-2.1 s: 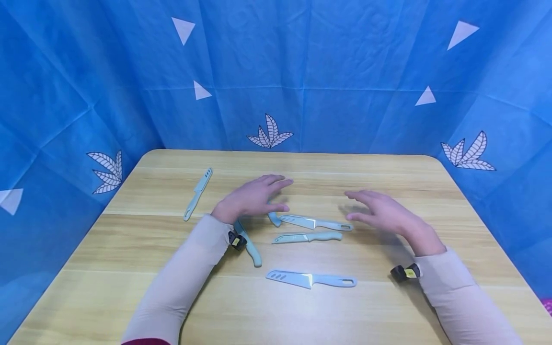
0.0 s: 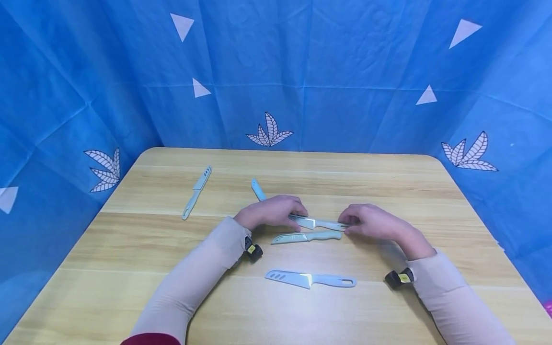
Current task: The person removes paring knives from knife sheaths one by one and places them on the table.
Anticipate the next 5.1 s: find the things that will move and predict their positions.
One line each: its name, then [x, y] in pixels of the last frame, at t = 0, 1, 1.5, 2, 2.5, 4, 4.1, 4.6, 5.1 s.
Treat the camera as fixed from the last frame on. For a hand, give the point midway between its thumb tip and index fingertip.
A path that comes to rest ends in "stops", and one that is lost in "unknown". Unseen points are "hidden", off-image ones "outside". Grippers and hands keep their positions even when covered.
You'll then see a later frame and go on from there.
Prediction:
pale blue paring knife with hole in handle: [329, 225] [327, 216] [326, 212] [325, 214] [328, 223] [332, 227] [332, 228] [332, 226] [334, 223]
left hand: [301, 225] [298, 217] [295, 212] [296, 215] [299, 218] [301, 216] [301, 216] [297, 212] [297, 209]
right hand: [340, 228] [343, 218] [339, 214] [329, 210] [324, 220] [318, 228] [318, 228] [319, 227] [320, 223]

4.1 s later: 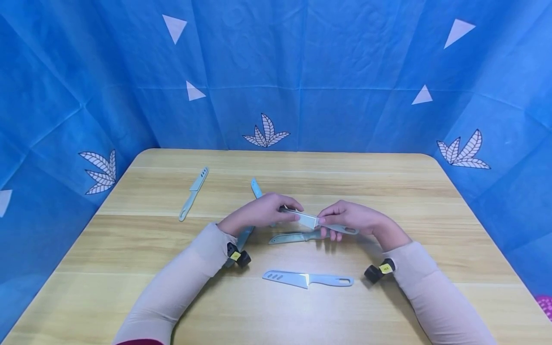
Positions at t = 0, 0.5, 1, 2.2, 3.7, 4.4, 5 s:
pale blue slotted knife sheath: [300, 218] [301, 217] [299, 209] [297, 210] [295, 211] stops
left hand: [298, 215] [295, 211] [294, 208] [296, 205] [292, 205] stops

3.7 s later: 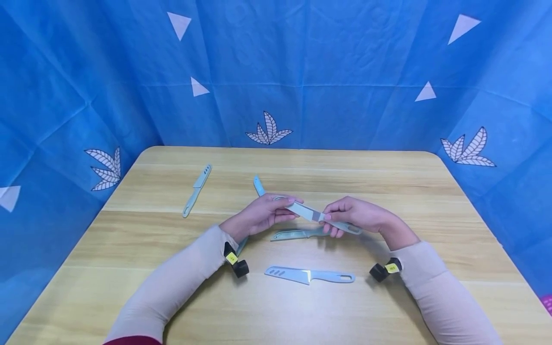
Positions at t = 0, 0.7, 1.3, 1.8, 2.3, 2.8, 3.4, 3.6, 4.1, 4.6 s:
pale blue paring knife with hole in handle: [333, 222] [336, 225] [339, 227] [342, 228] [345, 229] [350, 230] [352, 229] [354, 229] [362, 227] [368, 220]
pale blue slotted knife sheath: [297, 208] [294, 209] [292, 208] [292, 206] [292, 206] [291, 207] [287, 203] [287, 201] [286, 198] [291, 198]
left hand: [294, 202] [292, 202] [290, 202] [289, 198] [289, 198] [289, 199] [284, 195] [283, 194] stops
right hand: [321, 222] [324, 225] [327, 228] [328, 228] [332, 230] [337, 231] [341, 231] [344, 231] [353, 226] [359, 219]

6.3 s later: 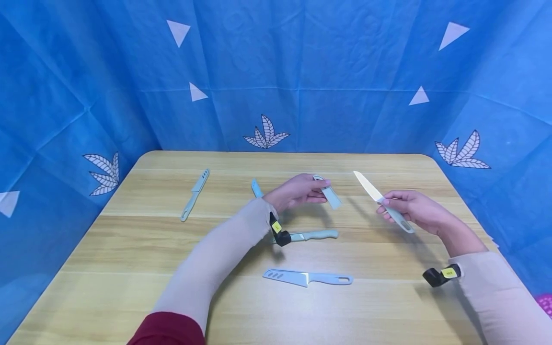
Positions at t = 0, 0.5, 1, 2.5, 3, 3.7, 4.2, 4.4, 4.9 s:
pale blue paring knife with hole in handle: [389, 208] [396, 206] [402, 205] [391, 203] stops
pale blue slotted knife sheath: [329, 193] [344, 194] [355, 197] [366, 203] [369, 206] [378, 208] [380, 209] stops
left hand: [326, 186] [341, 188] [351, 192] [369, 200] stops
right hand: [379, 204] [386, 202] [391, 199] [390, 202] stops

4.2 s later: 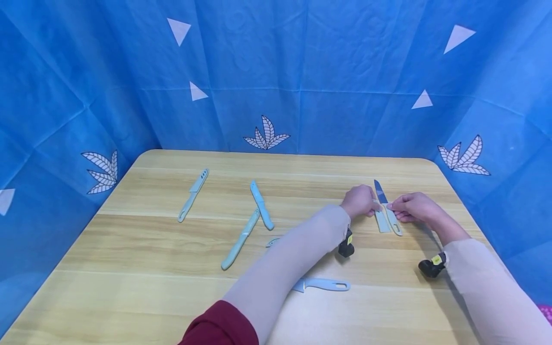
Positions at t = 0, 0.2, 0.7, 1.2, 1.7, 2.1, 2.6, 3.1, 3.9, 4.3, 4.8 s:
left hand: [375, 207] [375, 207] [372, 204] [372, 202] [369, 205] [361, 206] [345, 211] [325, 220] [301, 225] [294, 232] [290, 238]
right hand: [387, 209] [386, 209] [388, 207] [393, 205] [393, 204] [390, 204] [383, 205] [369, 208] [347, 217] [338, 222] [330, 229]

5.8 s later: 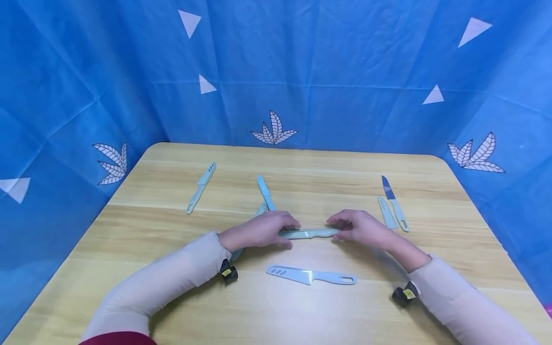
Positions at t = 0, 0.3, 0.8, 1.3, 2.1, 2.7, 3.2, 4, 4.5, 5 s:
mint green sheathed paring knife: [308, 234] [307, 234] [309, 234] [308, 234] [308, 220] [309, 218] [312, 222] stops
left hand: [293, 237] [292, 237] [292, 238] [292, 237] [292, 222] [293, 218] [296, 219] [296, 220] [295, 219] [291, 216]
right hand: [327, 232] [327, 233] [327, 234] [328, 234] [330, 222] [328, 217] [319, 224] [314, 231] stops

